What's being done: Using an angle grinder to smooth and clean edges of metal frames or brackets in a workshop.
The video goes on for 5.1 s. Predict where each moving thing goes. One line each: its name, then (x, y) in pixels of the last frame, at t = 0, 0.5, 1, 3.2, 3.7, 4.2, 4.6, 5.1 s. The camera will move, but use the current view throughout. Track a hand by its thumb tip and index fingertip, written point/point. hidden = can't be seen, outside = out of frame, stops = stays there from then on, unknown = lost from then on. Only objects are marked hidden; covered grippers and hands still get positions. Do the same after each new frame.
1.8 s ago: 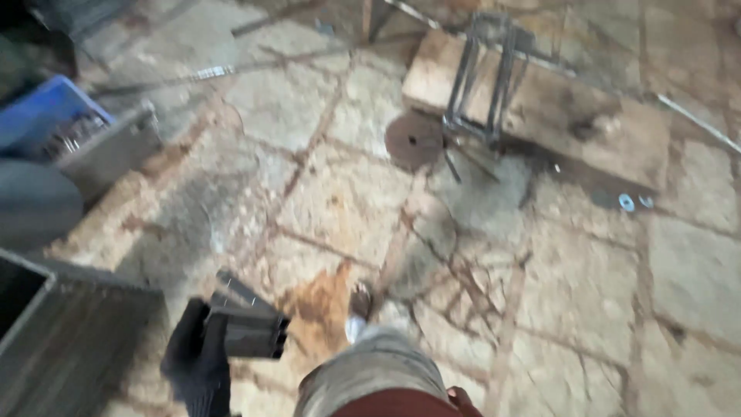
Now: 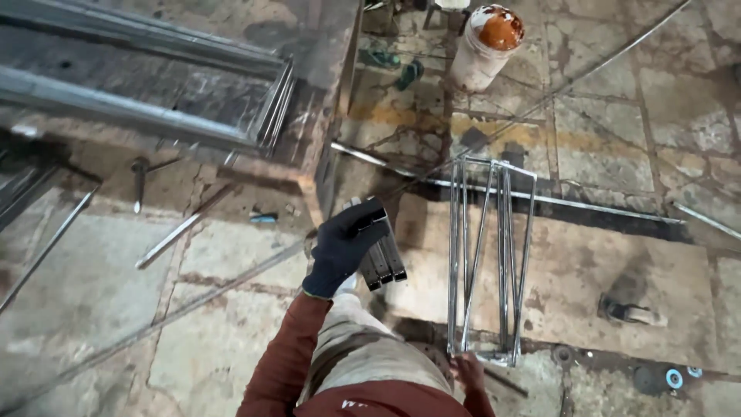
L-shaped steel bracket: (368, 259) (374, 78) outside outside outside outside outside outside
L-shaped steel bracket: (381, 255) (384, 75) outside outside outside outside outside outside
L-shaped steel bracket: (393, 250) (394, 73) outside outside outside outside outside outside
left hand: (381, 231)/(375, 205) (387, 56)/(382, 38) outside outside outside outside outside outside

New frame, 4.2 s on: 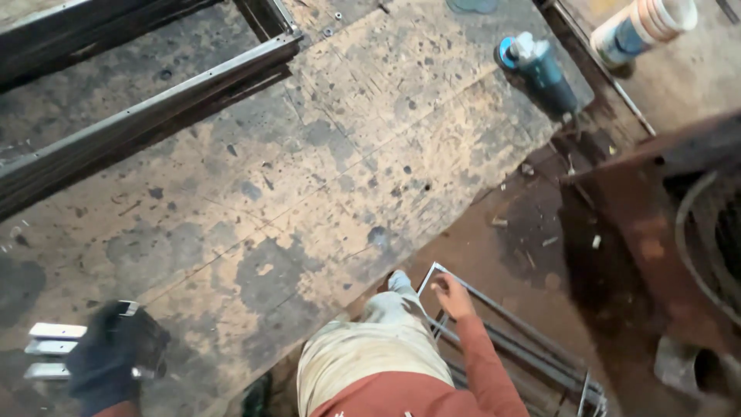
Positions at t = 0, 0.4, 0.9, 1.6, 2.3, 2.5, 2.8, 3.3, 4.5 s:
L-shaped steel bracket: (56, 371) (169, 314) stops
L-shaped steel bracket: (64, 346) (191, 279) (247, 246) stops
L-shaped steel bracket: (74, 332) (190, 260) (243, 259) (243, 259) (243, 259) (243, 259) (243, 259) (243, 259) (225, 258)
teal angle grinder: (540, 74) (540, 74) (524, 67) (518, 101) (491, 204) (484, 211) (483, 221) (496, 212) (507, 208)
left hand: (150, 318)/(140, 308) (250, 227)/(233, 222) (362, 235)/(345, 217) (371, 288)/(353, 280) (478, 260)/(466, 233) (471, 267)/(468, 243) (482, 278)/(476, 254) (508, 269)/(483, 248) (279, 258)/(279, 241)
right hand: (435, 286)/(439, 279) (487, 203)/(487, 193) (526, 93)/(543, 71) (506, 122)/(517, 105) (482, 212)/(468, 197) (485, 219)/(467, 205) (495, 209)/(470, 207) (509, 198)/(487, 198) (491, 224)/(493, 200)

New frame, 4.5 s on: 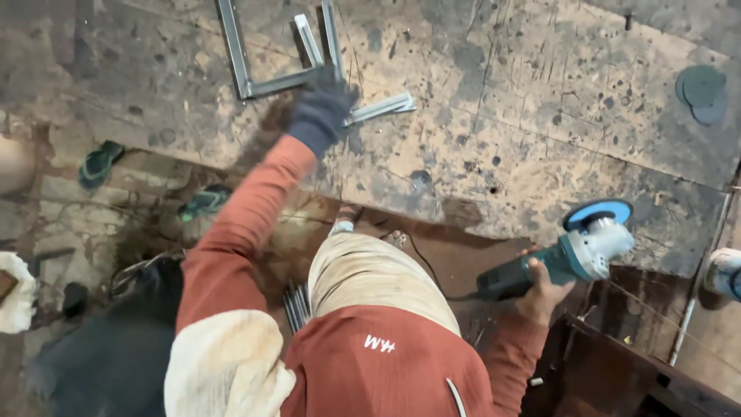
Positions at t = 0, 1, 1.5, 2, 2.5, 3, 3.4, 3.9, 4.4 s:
L-shaped steel bracket: (317, 67) (396, 79) (463, 182) (453, 164) (448, 160) (453, 155) (450, 151) (446, 166) (449, 163)
teal angle grinder: (558, 262) (551, 295) (525, 303) (524, 301) (518, 287) (525, 279) (528, 275) (533, 275) (531, 280)
left hand: (351, 112)/(364, 101) (380, 45)/(376, 40) (431, 177)/(430, 165) (420, 150)/(419, 139) (417, 145)/(419, 134) (431, 129)/(446, 119) (437, 134)/(451, 122) (424, 152)/(431, 144) (421, 148)/(432, 137)
right hand: (531, 259)/(552, 246) (531, 282)/(560, 280) (501, 303)/(519, 299) (503, 310)/(515, 300) (500, 298)/(515, 290) (500, 283)/(511, 276) (505, 281)/(516, 267) (508, 280)/(519, 270) (507, 284)/(520, 275)

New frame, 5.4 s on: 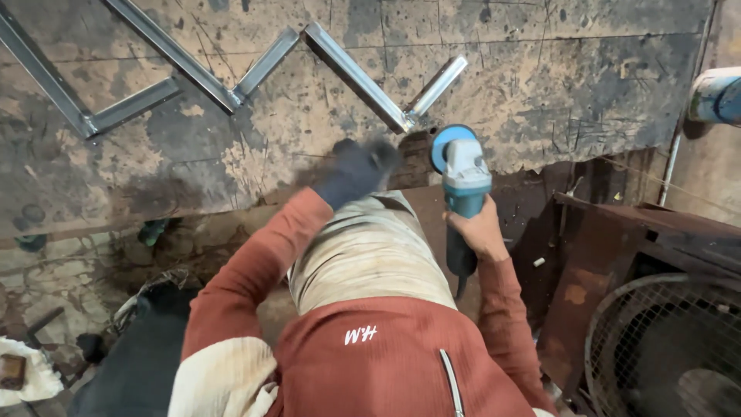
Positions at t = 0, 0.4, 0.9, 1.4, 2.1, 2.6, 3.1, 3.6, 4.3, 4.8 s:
teal angle grinder: (464, 195) (447, 181) (446, 175) (450, 169) (452, 171) (450, 169) (451, 166) (450, 167) (457, 171) (448, 164)
left hand: (389, 153)/(380, 142) (461, 192)/(461, 200) (461, 186)/(462, 193) (462, 181)/(464, 187) (464, 182)/(465, 187) (463, 178)/(468, 184) (466, 174)/(468, 179) (462, 175)/(468, 184) (467, 180)/(474, 186) (461, 177)/(467, 181)
right hand: (447, 215)/(458, 195) (434, 198)/(441, 176) (435, 195)/(442, 168) (438, 189)/(440, 165) (440, 193)/(449, 163) (442, 191)/(447, 160) (442, 187)/(443, 157) (442, 193)/(444, 166) (450, 198)/(453, 174) (439, 188)/(442, 167)

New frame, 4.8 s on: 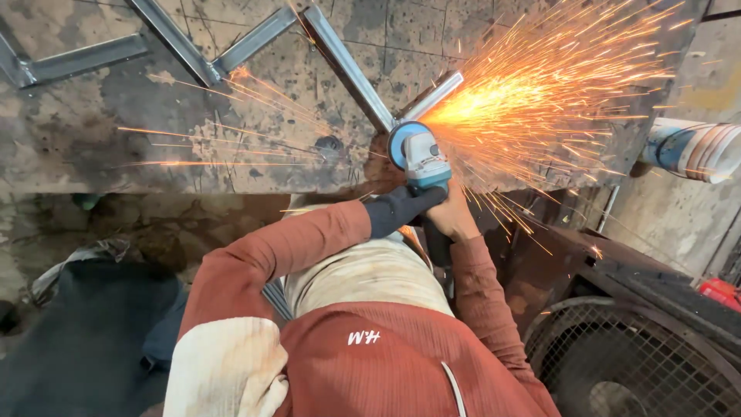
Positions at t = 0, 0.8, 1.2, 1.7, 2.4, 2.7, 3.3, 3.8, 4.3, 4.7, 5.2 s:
left hand: (440, 192)/(444, 196) (440, 192)/(441, 193) (440, 190)/(440, 192) (440, 190)/(440, 194) (440, 189)/(436, 200) (441, 189)/(440, 190) (442, 199)/(440, 205) (437, 183)/(439, 193) (436, 180)/(443, 179) (440, 179)/(445, 187) (441, 181)/(447, 184)

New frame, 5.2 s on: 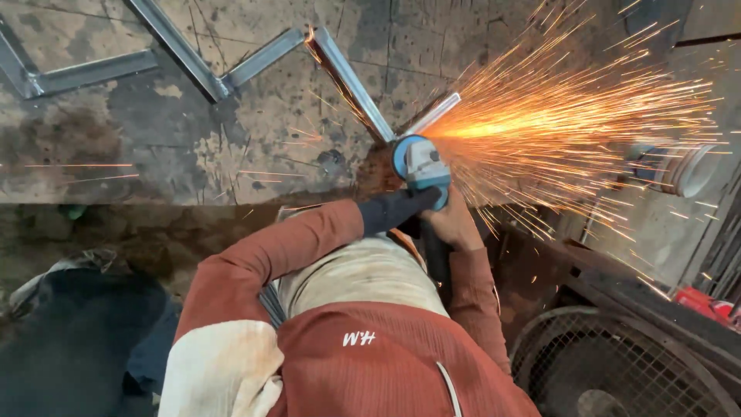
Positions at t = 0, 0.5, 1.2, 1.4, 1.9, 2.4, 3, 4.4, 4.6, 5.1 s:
teal angle grinder: (428, 183) (430, 183) (428, 172) (426, 182) (424, 184) (424, 190) (438, 166) (426, 161) stops
left hand: (437, 192)/(442, 195) (437, 189)/(443, 191) (436, 190)/(440, 192) (436, 194)/(442, 184) (435, 193)/(437, 201) (434, 200)/(438, 206) (445, 183)/(446, 181) (432, 179)/(435, 170) stops
right hand: (416, 209)/(424, 183) (420, 205)/(429, 178) (417, 201)/(423, 177) (415, 208)/(421, 178) (418, 210)/(418, 182) (416, 217)/(418, 193) (426, 189)/(442, 164) (414, 183)/(436, 157) stops

